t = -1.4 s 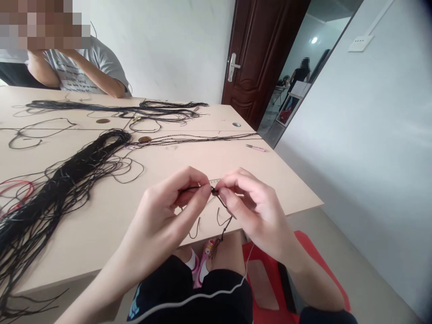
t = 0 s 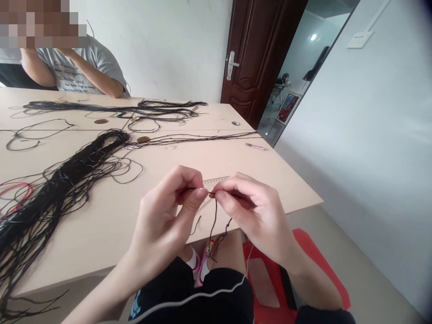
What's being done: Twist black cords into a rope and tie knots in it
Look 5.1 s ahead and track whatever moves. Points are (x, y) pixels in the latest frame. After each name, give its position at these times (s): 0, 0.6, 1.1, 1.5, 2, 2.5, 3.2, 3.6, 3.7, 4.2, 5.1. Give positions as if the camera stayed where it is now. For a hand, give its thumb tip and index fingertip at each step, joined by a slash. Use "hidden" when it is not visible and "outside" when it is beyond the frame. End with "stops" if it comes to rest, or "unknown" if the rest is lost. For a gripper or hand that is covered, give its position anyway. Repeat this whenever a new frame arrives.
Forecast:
black twisted cord with knots: (213, 194) (217, 194) (212, 197) (216, 196) (216, 199) (215, 197) (216, 200) (214, 199) (214, 197) (216, 196) (222, 193)
left hand: (205, 189)/(204, 196) (205, 187)/(205, 197) (196, 189)/(196, 199) (205, 193)/(206, 198) (207, 195)/(209, 203) (209, 195)/(210, 202) (213, 196)/(211, 206) (211, 195)/(211, 204) (209, 194)/(208, 204) (207, 191)/(201, 204) (212, 200)/(214, 207)
right hand: (217, 195)/(210, 201) (218, 196)/(215, 207) (216, 203)/(214, 208) (222, 198)/(215, 204) (219, 203)/(212, 207) (217, 204)/(214, 207) (214, 205)/(215, 210) (216, 201)/(212, 210) (216, 201)/(216, 214) (221, 198)/(224, 213) (225, 195)/(229, 207)

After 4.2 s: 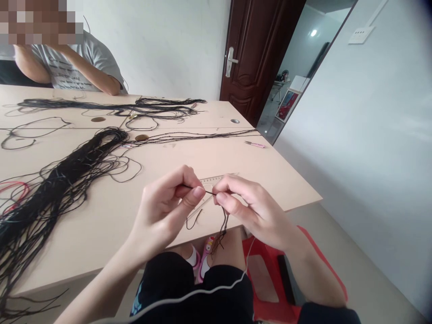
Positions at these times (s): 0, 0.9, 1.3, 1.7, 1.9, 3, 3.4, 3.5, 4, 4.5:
black twisted cord with knots: (215, 194) (221, 191) (221, 201) (221, 191) (222, 191) (223, 193) stops
left hand: (205, 190)/(200, 202) (211, 199)/(212, 206) (213, 203)/(213, 198) (215, 191)/(215, 203) (212, 191)/(217, 200) (217, 193)/(218, 203) (220, 192)/(216, 204) (220, 192)/(216, 204) (210, 193)/(216, 202) (210, 191)/(215, 200)
right hand: (219, 196)/(223, 212) (223, 193)/(227, 206) (222, 198)/(222, 209) (227, 196)/(221, 203) (229, 194)/(223, 205) (229, 197)/(225, 202) (224, 200)/(223, 207) (225, 200)/(221, 204) (224, 199)/(218, 209) (222, 200)/(217, 214)

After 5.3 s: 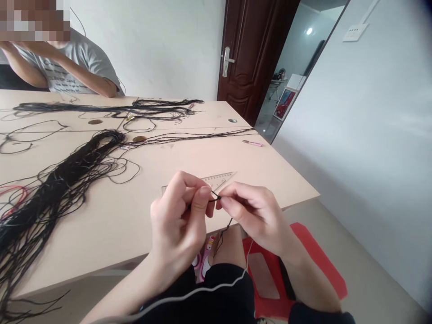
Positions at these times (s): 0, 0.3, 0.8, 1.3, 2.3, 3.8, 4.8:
black twisted cord with knots: (219, 197) (221, 199) (222, 192) (215, 180) (208, 187) (218, 196) (220, 205)
left hand: (206, 190)/(208, 198) (212, 192)/(213, 199) (202, 184)/(204, 193) (172, 176)/(171, 183) (173, 178)/(171, 184) (204, 189)/(205, 198) (217, 198)/(210, 203)
right hand: (221, 202)/(214, 216) (222, 206)/(212, 220) (224, 203)/(214, 179) (233, 186)/(227, 172) (219, 209)/(208, 191) (220, 197)/(212, 202) (224, 208)/(219, 214)

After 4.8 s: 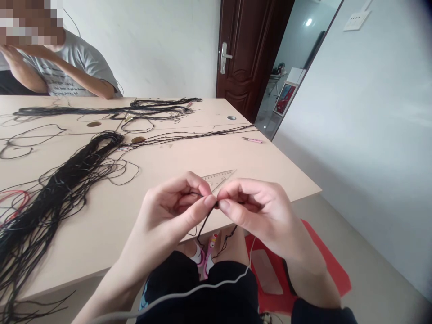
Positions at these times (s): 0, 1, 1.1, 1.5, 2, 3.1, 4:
black twisted cord with knots: (217, 204) (215, 197) (214, 198) (211, 188) (162, 106) (142, 95) (151, 95)
left hand: (213, 197)/(207, 203) (205, 191)/(209, 201) (203, 191)/(208, 201) (199, 178)/(200, 185) (154, 100)/(158, 126) (135, 83)/(139, 107) (148, 92)/(149, 108)
right hand: (220, 207)/(215, 214) (217, 197)/(213, 207) (216, 199)/(211, 205) (212, 195)/(205, 192) (166, 105)/(163, 119) (146, 100)/(143, 102) (150, 97)/(148, 103)

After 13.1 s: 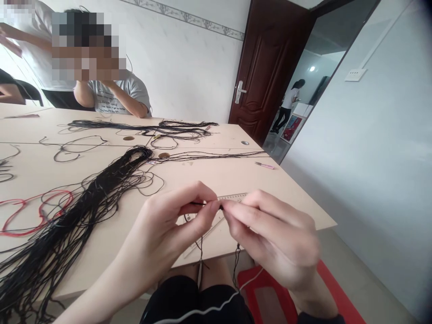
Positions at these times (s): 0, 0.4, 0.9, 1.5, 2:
black twisted cord with knots: (221, 207) (221, 200) (217, 185) (210, 128) (208, 131)
left hand: (213, 204)/(216, 218) (211, 195)/(213, 212) (193, 180)/(206, 174) (180, 137)/(193, 135) (195, 136)/(207, 131)
right hand: (227, 225)/(218, 219) (226, 210)/(216, 200) (224, 193)/(217, 194) (212, 135)/(209, 136) (210, 135)/(209, 136)

